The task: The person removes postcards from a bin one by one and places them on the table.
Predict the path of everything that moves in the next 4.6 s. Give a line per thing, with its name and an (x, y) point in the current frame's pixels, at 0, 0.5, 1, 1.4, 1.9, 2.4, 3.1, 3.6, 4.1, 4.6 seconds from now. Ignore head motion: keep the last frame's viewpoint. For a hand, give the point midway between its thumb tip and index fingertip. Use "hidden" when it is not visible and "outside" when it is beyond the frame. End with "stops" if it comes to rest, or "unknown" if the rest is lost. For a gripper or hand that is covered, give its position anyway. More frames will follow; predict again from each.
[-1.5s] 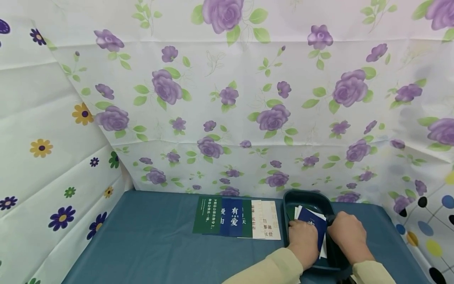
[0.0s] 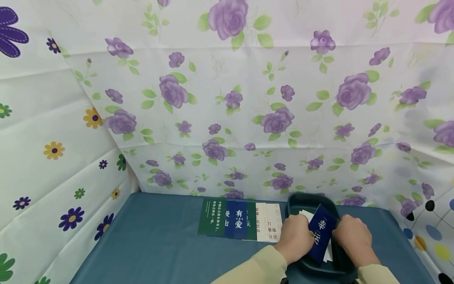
navy postcard with white characters 幸运: (320, 232) (301, 212) (276, 201) (255, 193) (235, 192) (218, 192) (204, 207) (204, 212) stops
left hand: (305, 229) (286, 214) (259, 202) (241, 198) (223, 198) (208, 196) (194, 206) (193, 215) stops

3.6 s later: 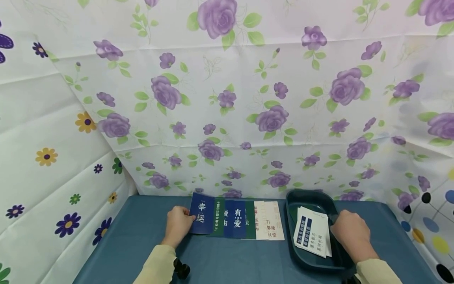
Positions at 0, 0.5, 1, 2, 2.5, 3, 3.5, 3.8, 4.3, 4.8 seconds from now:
left hand: (191, 216) (191, 217) (193, 218) (192, 217) (203, 201) (238, 192) (279, 199) (300, 209) (309, 228) (310, 229)

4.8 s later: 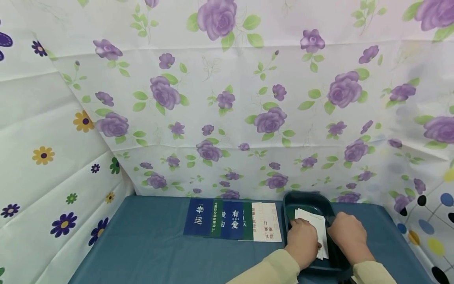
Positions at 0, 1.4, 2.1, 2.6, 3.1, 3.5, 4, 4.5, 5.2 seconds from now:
white postcard with two navy text stripes: (310, 232) (316, 233) (315, 228) (313, 224) (305, 216) (295, 205) (275, 195) (257, 189) (237, 185)
left hand: (307, 231) (304, 219) (304, 223) (299, 219) (291, 213) (281, 204) (262, 196) (246, 192) (226, 188)

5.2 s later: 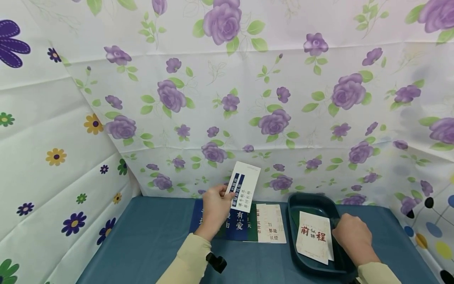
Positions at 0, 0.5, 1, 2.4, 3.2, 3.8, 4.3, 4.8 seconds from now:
white postcard with two navy text stripes: (242, 186) (224, 189) (202, 197) (193, 215) stops
left hand: (231, 189) (213, 192) (192, 200) (185, 218) (183, 220) (184, 222) (198, 203) (224, 196)

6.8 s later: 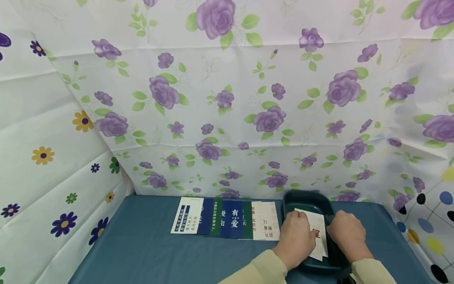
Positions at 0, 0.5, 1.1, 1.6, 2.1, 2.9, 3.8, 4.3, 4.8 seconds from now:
cream postcard with red characters 前程: (310, 234) (309, 233) (310, 232) (312, 231) (315, 231) (316, 232) (300, 208) (278, 195) (257, 191)
left hand: (305, 221) (309, 232) (307, 238) (305, 234) (304, 230) (304, 229) (288, 209) (269, 198) (248, 194)

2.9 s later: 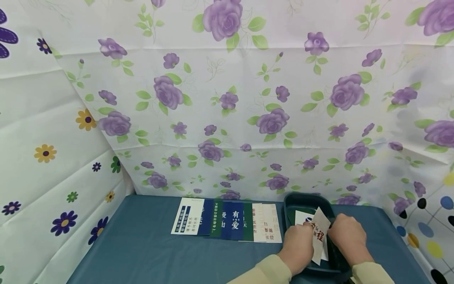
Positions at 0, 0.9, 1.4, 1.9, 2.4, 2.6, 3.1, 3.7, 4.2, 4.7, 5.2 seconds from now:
cream postcard with red characters 前程: (317, 234) (301, 211) (280, 197) (259, 193) (239, 190) (229, 190) (201, 195) (180, 207) (180, 211) (180, 213) (180, 215)
left hand: (305, 232) (290, 212) (270, 200) (250, 196) (231, 193) (221, 193) (193, 197) (171, 206) (171, 212) (172, 216) (171, 219)

